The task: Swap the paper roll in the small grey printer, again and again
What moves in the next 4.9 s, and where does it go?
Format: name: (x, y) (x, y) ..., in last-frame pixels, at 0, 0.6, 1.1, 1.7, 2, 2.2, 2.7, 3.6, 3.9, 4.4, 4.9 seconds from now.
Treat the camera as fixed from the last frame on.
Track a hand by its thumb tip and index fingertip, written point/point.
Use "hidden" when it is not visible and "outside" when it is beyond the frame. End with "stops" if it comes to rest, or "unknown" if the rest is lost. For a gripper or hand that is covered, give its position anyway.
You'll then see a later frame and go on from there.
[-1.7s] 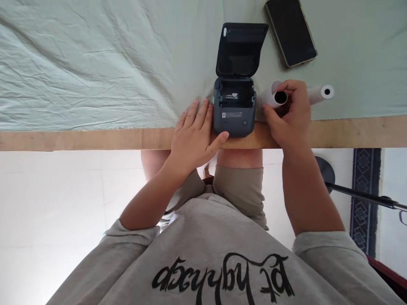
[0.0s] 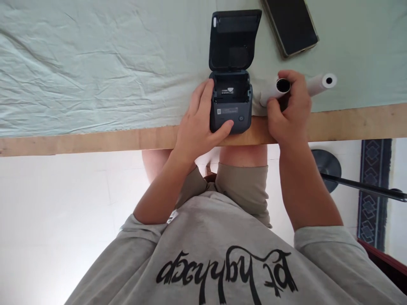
thin paper roll with wide black core: (275, 90) (274, 88) (275, 85) (226, 88) (228, 98) (228, 100) (232, 112) stops
left hand: (230, 124)/(219, 81) (231, 124)/(219, 80) (230, 123)/(220, 80) (231, 124)/(219, 81) (228, 112)/(218, 82) (228, 110)/(219, 84) (227, 117)/(212, 80) (227, 113)/(226, 88) (228, 112)/(226, 90) (228, 120)/(216, 81) (232, 138)/(212, 92)
right hand: (262, 103)/(273, 78) (262, 101)/(277, 71) (263, 101)/(277, 67) (232, 95)/(234, 96) (235, 116)/(232, 117) (239, 116)/(234, 114) (275, 37)/(264, 6) (231, 92)/(231, 74) (231, 93)/(230, 74) (238, 93)/(233, 66) (250, 90)/(236, 68)

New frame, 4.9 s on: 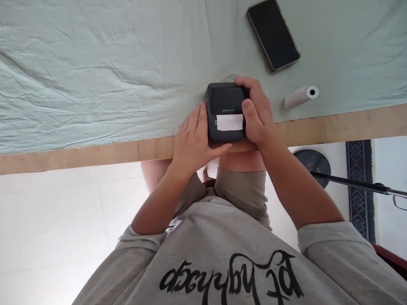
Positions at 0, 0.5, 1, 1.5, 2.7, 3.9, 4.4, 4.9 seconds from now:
thin paper roll with wide black core: (230, 122) (230, 122) (230, 122) (230, 122) (295, 79) (260, 100) stops
left hand: (230, 146)/(210, 103) (233, 147)/(210, 102) (231, 149)/(212, 103) (224, 129)/(213, 106) (213, 129)/(214, 106) (221, 130)/(213, 106) stops
right hand: (246, 103)/(232, 83) (242, 105)/(234, 79) (239, 111)/(235, 79) (232, 111)/(239, 82) (302, 82)/(278, 69) (294, 112)/(318, 80) (294, 108)/(308, 81) (292, 108)/(301, 83)

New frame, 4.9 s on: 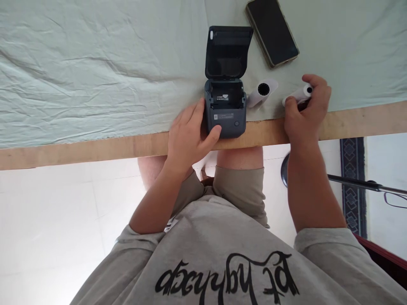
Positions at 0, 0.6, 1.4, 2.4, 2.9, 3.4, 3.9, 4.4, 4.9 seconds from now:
white paper roll with narrow core: (299, 95) (305, 88) hidden (229, 116) stops
left hand: (222, 127)/(210, 101) (222, 126)/(209, 101) (215, 121)/(211, 101) (226, 115)/(212, 91) (227, 116)/(218, 91) (230, 120)/(222, 100) (222, 112)/(221, 101) (224, 116)/(214, 96) (228, 136)/(208, 99)
right hand: (290, 104)/(299, 79) (295, 104)/(315, 81) unknown

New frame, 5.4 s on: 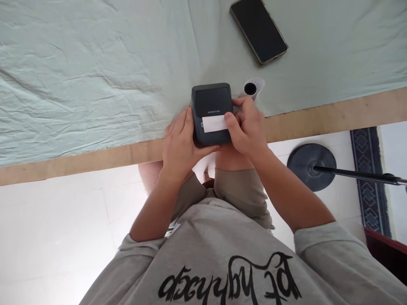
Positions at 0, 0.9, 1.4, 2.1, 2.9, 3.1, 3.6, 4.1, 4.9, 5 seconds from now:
white paper roll with narrow core: (215, 124) (215, 124) (215, 124) (215, 124) (210, 111) (209, 110) (292, 98) (292, 84) (283, 89) (283, 89)
left hand: (222, 147)/(197, 105) (221, 150)/(194, 109) (219, 149)/(198, 112) (202, 128)/(194, 110) (187, 130)/(194, 111) (184, 131)/(195, 111) (184, 131)/(195, 111) (187, 131)/(195, 110) stops
right hand: (223, 112)/(226, 105) (227, 111)/(225, 99) (218, 119)/(226, 93) (228, 99)/(229, 80) (218, 112)/(206, 101) (222, 108)/(205, 97) (299, 97)/(285, 91) (274, 98)/(285, 87) (240, 103)/(240, 84) (239, 104)/(239, 88)

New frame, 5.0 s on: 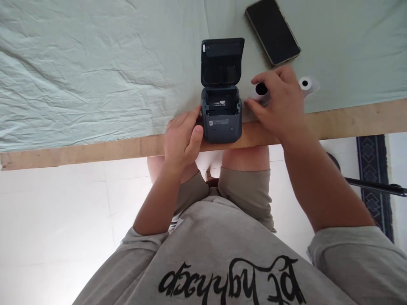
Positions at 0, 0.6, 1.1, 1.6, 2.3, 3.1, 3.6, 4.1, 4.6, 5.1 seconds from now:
thin paper roll with wide black core: (258, 93) (247, 93) (220, 96) (222, 109) (223, 123) stops
left hand: (201, 128)/(206, 108) (202, 128)/(205, 108) (203, 128)/(205, 109) (204, 120)/(206, 110) (219, 124)/(205, 101) (220, 128)/(214, 103) (224, 136)/(205, 103) (230, 147)/(207, 103) stops
right hand: (248, 104)/(249, 88) (240, 106)/(245, 81) (223, 100)/(218, 99) (223, 122)/(225, 120) (239, 91)/(246, 54) (223, 108)/(219, 89) (234, 108)/(226, 87) (235, 102)/(227, 85) (237, 102)/(233, 77) (236, 105)/(234, 77)

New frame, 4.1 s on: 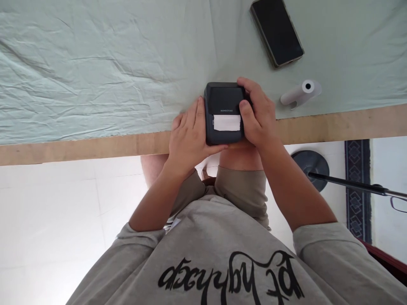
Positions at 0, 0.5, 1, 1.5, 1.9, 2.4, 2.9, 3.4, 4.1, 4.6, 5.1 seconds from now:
thin paper roll with wide black core: (226, 123) (226, 123) (226, 123) (226, 123) (226, 123) (226, 123) (224, 109) (225, 108) (278, 98) (258, 97) (253, 102)
left hand: (231, 147)/(210, 100) (230, 146)/(208, 103) (230, 145)/(211, 102) (229, 145)/(211, 104) (220, 126)/(208, 100) (222, 127)/(207, 102) (223, 127)/(207, 102) (206, 127)/(207, 103) (210, 125)/(209, 101) stops
right hand: (241, 102)/(232, 82) (243, 101)/(239, 75) (242, 104)/(239, 75) (246, 105)/(239, 77) (234, 115)/(237, 79) (242, 81)/(246, 73) (226, 100)/(227, 98) (226, 109)/(221, 98) (249, 103)/(262, 104) (250, 110)/(260, 86) (289, 96)/(295, 78)

